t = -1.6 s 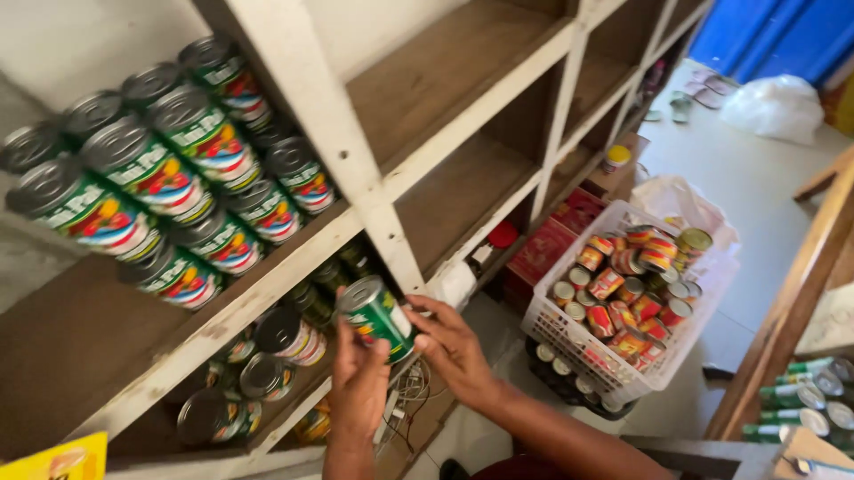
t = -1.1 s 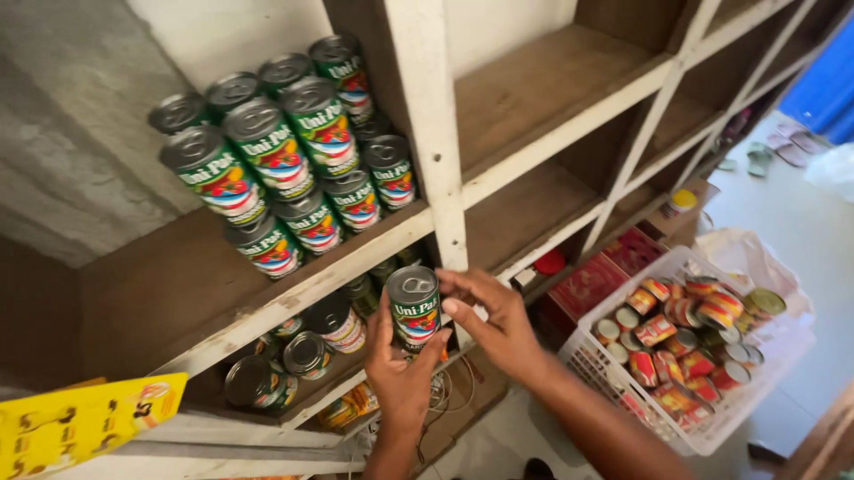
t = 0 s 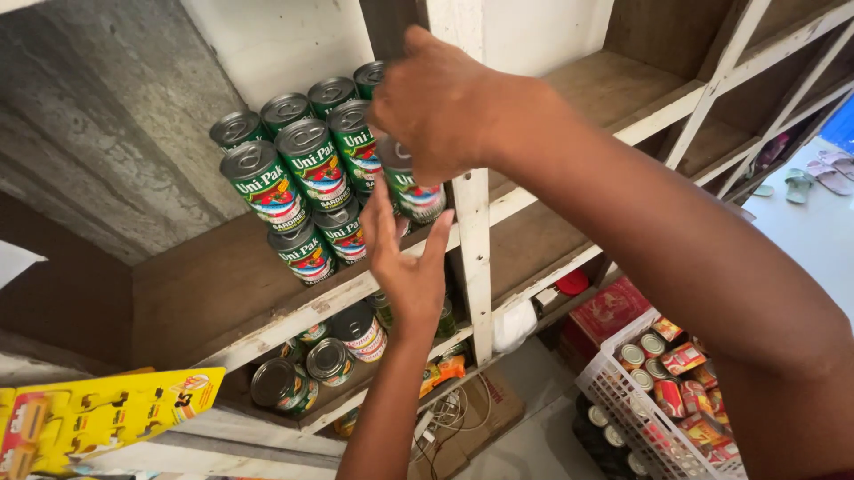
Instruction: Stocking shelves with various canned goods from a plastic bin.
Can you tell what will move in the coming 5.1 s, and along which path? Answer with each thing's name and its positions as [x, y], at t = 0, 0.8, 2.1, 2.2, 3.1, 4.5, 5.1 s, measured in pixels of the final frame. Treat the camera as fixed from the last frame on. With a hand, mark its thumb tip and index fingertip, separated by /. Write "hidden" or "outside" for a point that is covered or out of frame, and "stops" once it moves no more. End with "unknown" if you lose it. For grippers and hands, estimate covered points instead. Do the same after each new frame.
green Uni-Pak sardine can: [412, 180] [413, 141] [406, 144] [405, 144] [408, 115] stops
left hand: [451, 216]/[380, 172] [261, 225]/[220, 203] [309, 212]/[236, 192] [303, 209]/[244, 193] [309, 208]/[261, 200] [294, 209]/[262, 203] [332, 266]/[282, 256]
right hand: [442, 166]/[429, 144] [408, 108]/[390, 91] [386, 86]/[382, 80] [385, 85]/[382, 84] [392, 214]/[388, 205] [518, 431]/[516, 425] [511, 385]/[513, 377]

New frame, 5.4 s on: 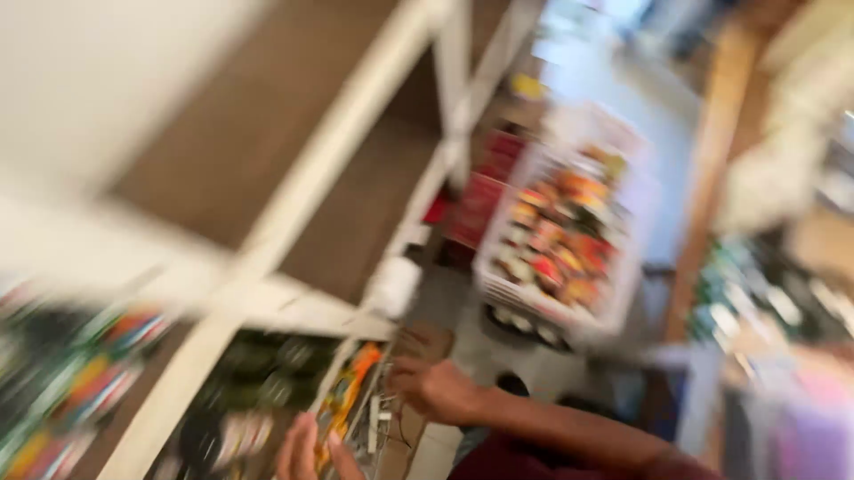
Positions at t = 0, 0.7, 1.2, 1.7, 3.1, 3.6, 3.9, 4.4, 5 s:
left hand: [329, 433]/[306, 423] [429, 376]/[425, 361] [465, 369]/[462, 354] [462, 366]/[458, 354] [451, 386]/[444, 369] [451, 391]/[444, 377] [449, 389]/[442, 376] [453, 403]/[447, 386] [465, 404]/[459, 387]
right hand: [405, 404]/[396, 392] [461, 387]/[456, 376] [511, 358]/[505, 344] [519, 341]/[511, 330] [580, 195]/[574, 209] [597, 193]/[603, 201] [582, 171]/[614, 158] [590, 190]/[616, 176] [575, 175]/[599, 154]

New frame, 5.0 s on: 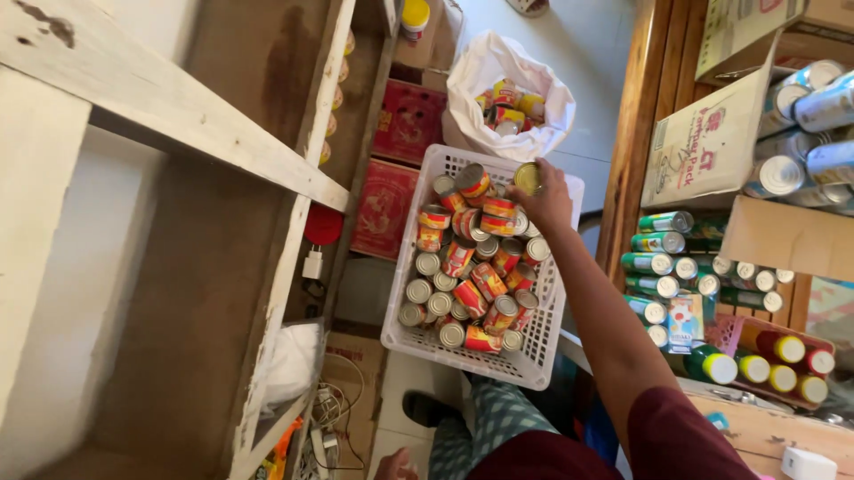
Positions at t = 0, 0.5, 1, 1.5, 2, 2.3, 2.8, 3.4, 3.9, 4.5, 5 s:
flat gold-lidded can with red and yellow label: [530, 179] [525, 239] [475, 318] [469, 336] [429, 356] [344, 472] outside hidden outside outside outside
left hand: [417, 458]/[409, 434] [462, 382]/[450, 360] [490, 339]/[461, 300] [487, 351]/[453, 312] [443, 378]/[412, 335] outside/[323, 425] outside unknown
right hand: [511, 190]/[538, 159] [516, 240]/[531, 227] [465, 338]/[479, 299] [536, 206]/[545, 181] [450, 341]/[426, 327] outside/[339, 459] outside unknown

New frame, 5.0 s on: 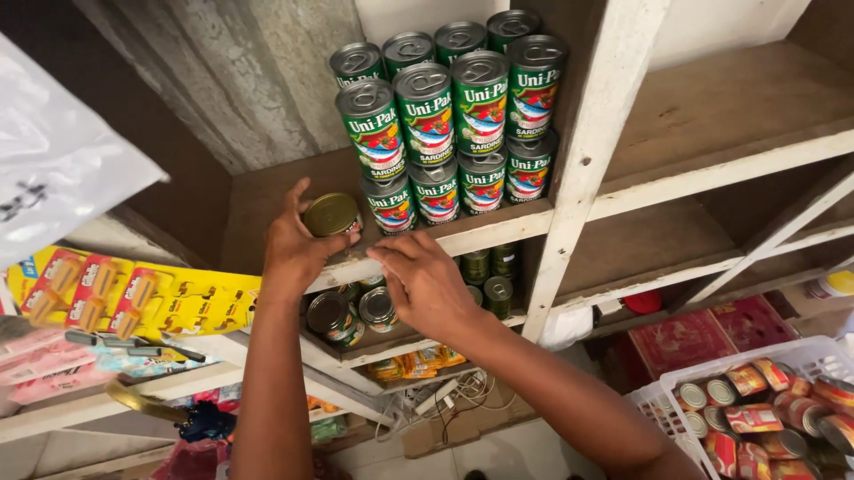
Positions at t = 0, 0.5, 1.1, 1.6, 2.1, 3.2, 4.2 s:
flat yellow Reno can: outside outside outside outside outside outside [818, 452]
right hand: [390, 270]/[372, 249] [392, 274]/[374, 248] [396, 278]/[374, 231] unknown

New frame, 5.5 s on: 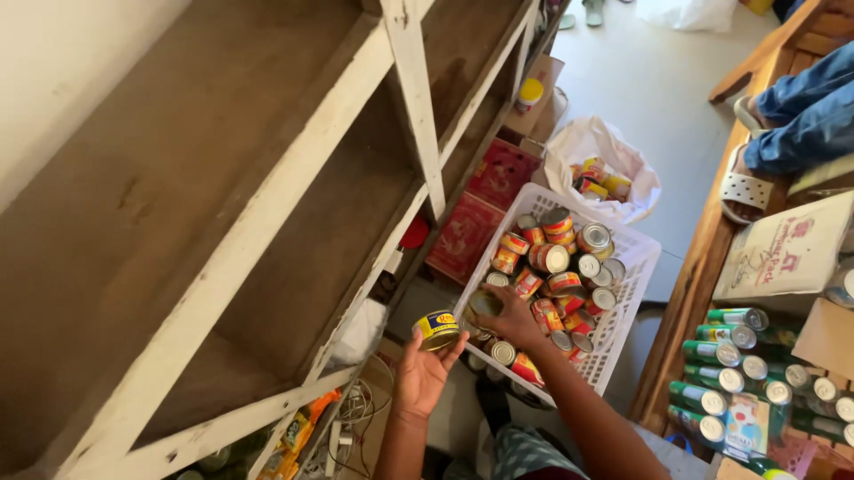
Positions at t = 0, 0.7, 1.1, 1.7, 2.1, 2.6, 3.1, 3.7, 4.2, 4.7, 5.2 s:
flat yellow Reno can: [436, 331] [388, 374] outside outside outside outside outside outside outside outside outside
left hand: [416, 330]/[440, 318] [353, 393]/[382, 338] outside/[254, 474] outside outside outside outside outside outside outside outside
right hand: [480, 318]/[483, 287] [457, 327]/[455, 295] outside outside unknown

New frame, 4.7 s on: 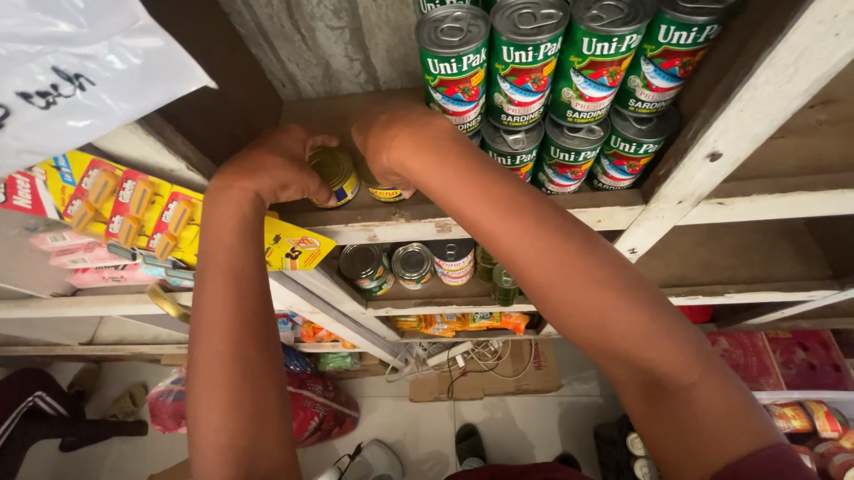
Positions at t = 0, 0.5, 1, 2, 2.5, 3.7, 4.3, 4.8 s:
flat gold-lidded can with red and yellow label: [388, 187] [383, 189] [386, 188] [413, 175] hidden hidden hidden hidden
left hand: [330, 208]/[336, 146] [326, 210]/[339, 150] [325, 212]/[336, 155] [324, 167]/[338, 129] [563, 370]/[567, 351] [626, 471]/[621, 458] [651, 479]/[648, 467] [720, 460]/[703, 444]
right hand: [403, 197]/[390, 168] [397, 188]/[382, 170] [404, 197]/[388, 170] [476, 205]/[440, 170] [597, 413]/[589, 400] [735, 470]/[747, 442] outside/[802, 467] outside/[789, 464]

